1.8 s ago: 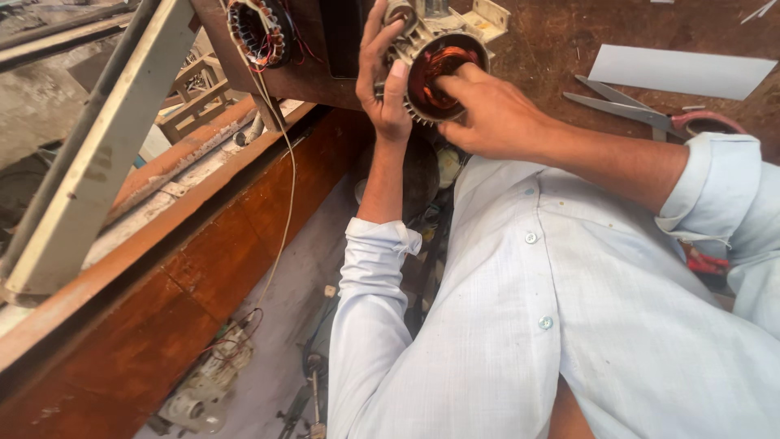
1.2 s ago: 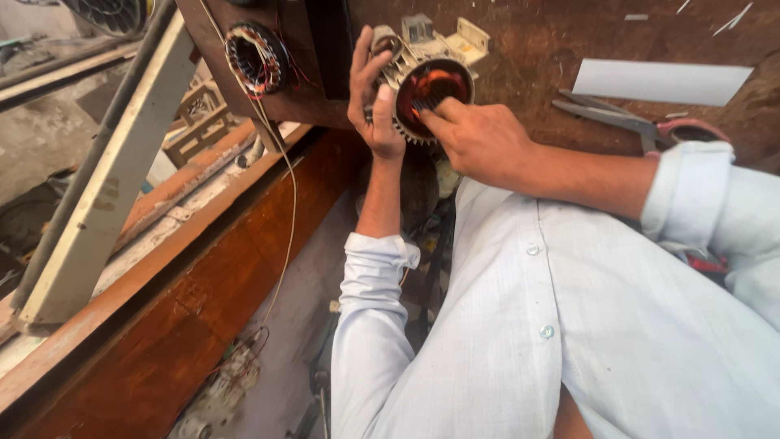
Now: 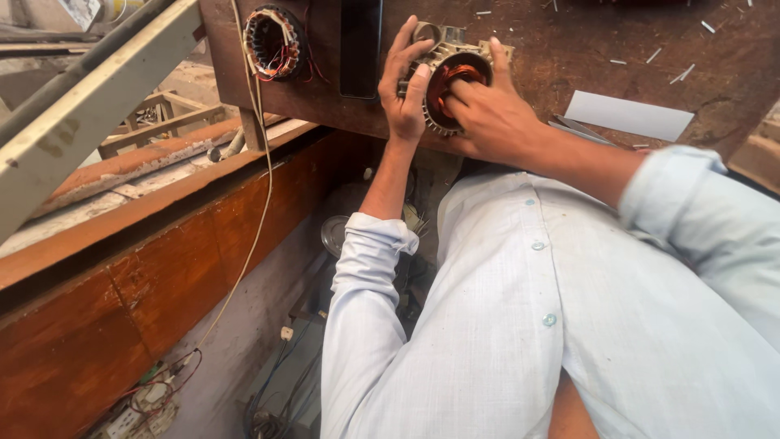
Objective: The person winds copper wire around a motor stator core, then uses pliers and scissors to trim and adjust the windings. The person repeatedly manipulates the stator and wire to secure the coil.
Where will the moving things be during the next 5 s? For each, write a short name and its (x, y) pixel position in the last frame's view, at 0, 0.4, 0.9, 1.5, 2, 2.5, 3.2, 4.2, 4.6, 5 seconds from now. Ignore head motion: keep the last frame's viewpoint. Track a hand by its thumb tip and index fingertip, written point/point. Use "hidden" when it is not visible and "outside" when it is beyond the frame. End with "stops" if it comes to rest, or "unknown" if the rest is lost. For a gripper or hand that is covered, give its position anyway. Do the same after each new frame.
finned motor stator housing with copper windings: (457, 85) (460, 84) (468, 91) (480, 84) (476, 92) (466, 89) (473, 87) (473, 90) (456, 87) (454, 97)
red and black pliers: hidden outside outside outside outside outside (517, 130) (514, 128) (565, 116) (527, 122)
left hand: (420, 70)/(427, 43) (430, 71)/(434, 44) (449, 75)/(451, 47) (458, 76)/(461, 52) (449, 73)/(454, 52) (440, 71)/(445, 51) (454, 73)/(458, 52) (456, 80)/(460, 59) (411, 111)/(400, 90) (461, 139)/(404, 91)
right hand: (448, 144)/(457, 102) (448, 140)/(451, 100) (494, 124)/(490, 98) (479, 121)/(484, 112) (591, 2)/outside (692, 55)/outside (539, 159)/(533, 115) (524, 160)/(521, 115) (566, 151)/(583, 99) (538, 160)/(534, 108)

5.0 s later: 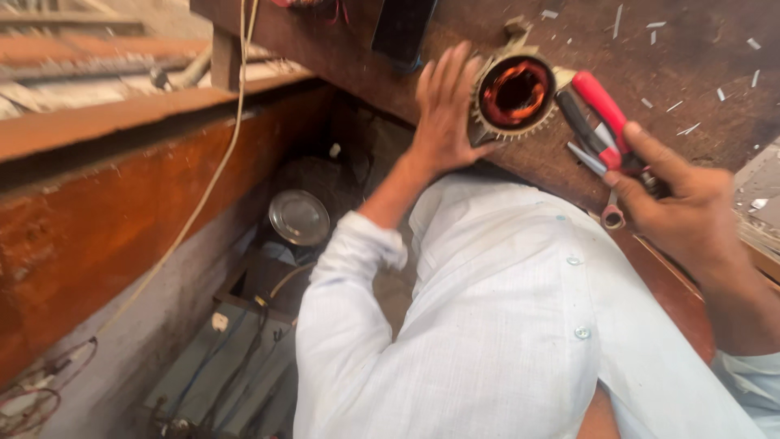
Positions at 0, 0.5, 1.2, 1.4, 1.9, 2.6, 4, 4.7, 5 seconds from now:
finned motor stator housing with copper windings: (516, 93) (511, 92) (560, 111) (576, 114) (573, 115) (577, 116) (554, 99) (554, 104) (553, 110)
red and black pliers: (614, 139) (617, 100) (629, 166) (643, 161) (624, 152) (613, 154) (657, 106) stops
left hand: (499, 139)/(471, 70) (470, 97)/(460, 51) (651, 38)/(597, 52) (667, 43)/(612, 54) (649, 37)/(596, 58) (655, 43)/(599, 61) (671, 41)/(610, 57) (651, 32)/(596, 50) (628, 27)/(572, 55)
right hand: (614, 180)/(629, 127) (605, 143)/(619, 88) (628, 197)/(656, 164) (633, 190)/(668, 153) (609, 187)/(634, 149) (619, 185)/(638, 154) (562, 131)/(559, 122) (579, 141)/(572, 122) (558, 98)/(607, 61)

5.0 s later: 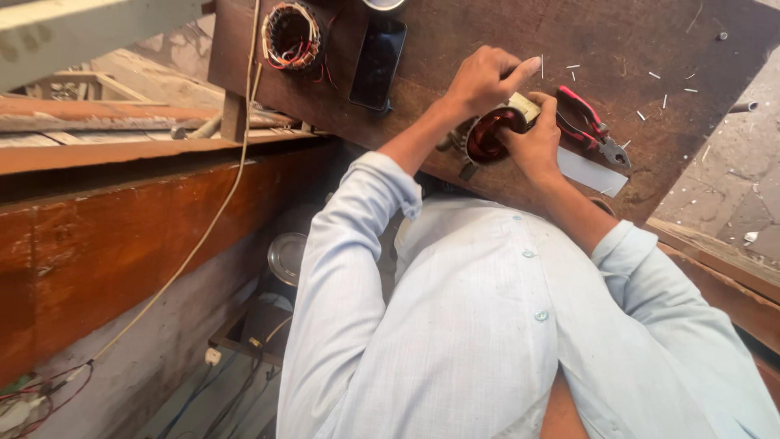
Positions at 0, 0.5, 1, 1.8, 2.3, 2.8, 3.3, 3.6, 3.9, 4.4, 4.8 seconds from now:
finned motor stator housing with copper windings: (495, 132) (470, 115) (464, 111) (495, 121) (494, 119) (494, 119) (491, 122) (475, 104) (457, 137) stops
red and black pliers: (595, 129) (595, 129) (578, 125) (562, 166) (526, 162) (525, 158) (531, 152) (571, 142) (555, 151) (544, 163) (548, 166)
left hand: (534, 62)/(500, 87) (459, 121)/(457, 101) (463, 47)/(455, 69) (495, 59)/(480, 92) (490, 65)/(476, 98) (494, 67)/(479, 99) (483, 60)/(471, 93) (420, 79)/(431, 111) (416, 136)/(419, 165) (468, 74)/(484, 90) (483, 82)/(482, 102)
right hand: (498, 123)/(531, 92) (486, 127)/(473, 110) (571, 132)/(602, 100) (555, 188)/(586, 148) (538, 192)/(531, 153) (537, 188)/(532, 153) (536, 179)/(541, 142) (563, 170)/(589, 134) (552, 178)/(571, 139) (546, 191)/(556, 150) (546, 196)/(560, 158)

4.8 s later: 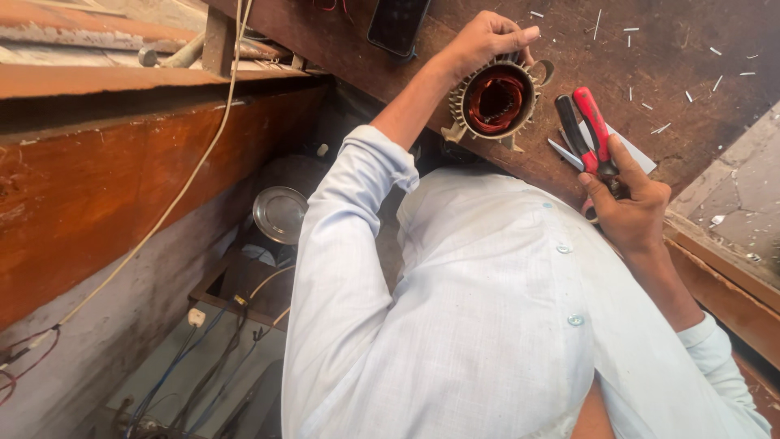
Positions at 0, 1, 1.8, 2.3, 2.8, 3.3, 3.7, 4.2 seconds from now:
finned motor stator housing with copper windings: (497, 100) (564, 102) (574, 97) (571, 99) (530, 97) (531, 88) (524, 88) (535, 89)
red and black pliers: (590, 144) (625, 166) (628, 148) (617, 145) (661, 94) (654, 76) stops
left hand: (536, 34)/(526, 59) (677, 50)/(633, 59) (671, 48)/(637, 58) (665, 45)/(627, 59) (541, 14)/(539, 42) (551, 117)/(541, 89) (538, 116)/(532, 112) (538, 122)/(526, 104)
right hand: (584, 177)/(610, 137) (625, 199)/(657, 161) (628, 189)/(641, 157) (627, 182)/(637, 150) (666, 123)/(680, 97) (565, 123)/(546, 98) (568, 107)/(546, 106) (582, 95)/(573, 81)

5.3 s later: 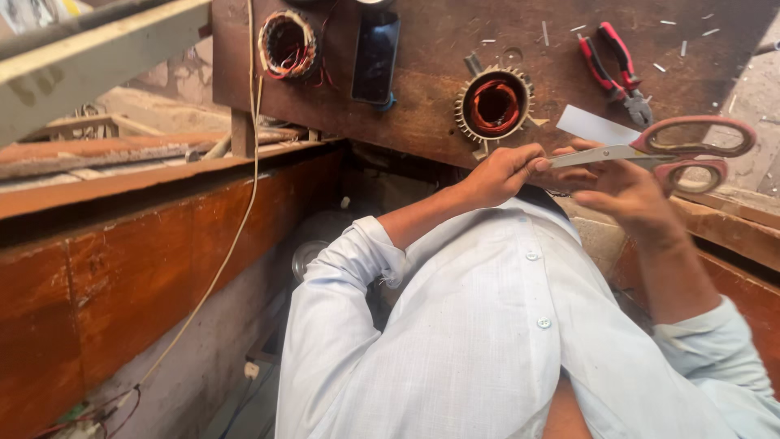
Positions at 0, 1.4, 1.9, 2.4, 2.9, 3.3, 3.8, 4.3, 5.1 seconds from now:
pink-handled scissors: (646, 152) (563, 77) (629, 66) (567, 123) (560, 152) (555, 138) (524, 95) (510, 53) (537, 120)
left hand: (546, 166)/(544, 170) (480, 102)/(463, 72) (491, 106)/(457, 60) (484, 144)/(450, 98) (477, 142)/(447, 98) (477, 138)/(450, 94) (483, 140)/(452, 95) (478, 141)/(450, 95) (489, 96)/(474, 63)
right hand: (579, 194)/(574, 151) (504, 82)/(496, 77) (571, 84)/(571, 73) (530, 135)/(515, 128) (516, 149)/(505, 144) (511, 145)/(500, 140) (489, 128)/(482, 124) (471, 91)/(474, 90) (509, 94)/(509, 82)

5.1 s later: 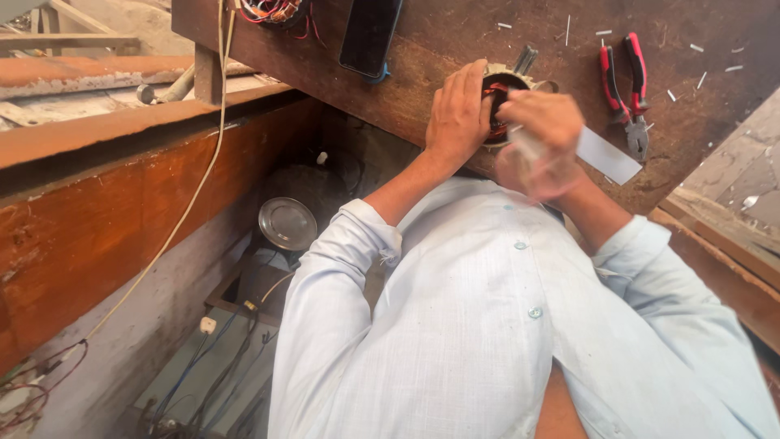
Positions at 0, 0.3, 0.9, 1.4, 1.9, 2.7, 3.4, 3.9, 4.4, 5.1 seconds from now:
finned motor stator housing with copper windings: (501, 106) (498, 109) (498, 107) (495, 108) (495, 108) (490, 106) (492, 88) stops
pink-handled scissors: (530, 146) (555, 147) (655, 106) (586, 79) stops
left hand: (487, 99)/(478, 60) (484, 98)/(476, 58) (488, 102)/(473, 74) (484, 117)/(468, 103) (478, 110)/(475, 93) (517, 164)/(495, 126) (478, 139)/(483, 114) (479, 139)/(483, 111) (476, 79)/(474, 80) (478, 89)/(484, 74)
right hand: (507, 113)/(510, 101) (526, 108)/(534, 99) (601, 77)/(600, 77) (526, 98)/(521, 83) (500, 108)/(475, 94) (528, 120)/(511, 112) (511, 122)/(509, 115) (512, 122)/(499, 113) (504, 84)/(495, 71) (504, 82)/(501, 71)

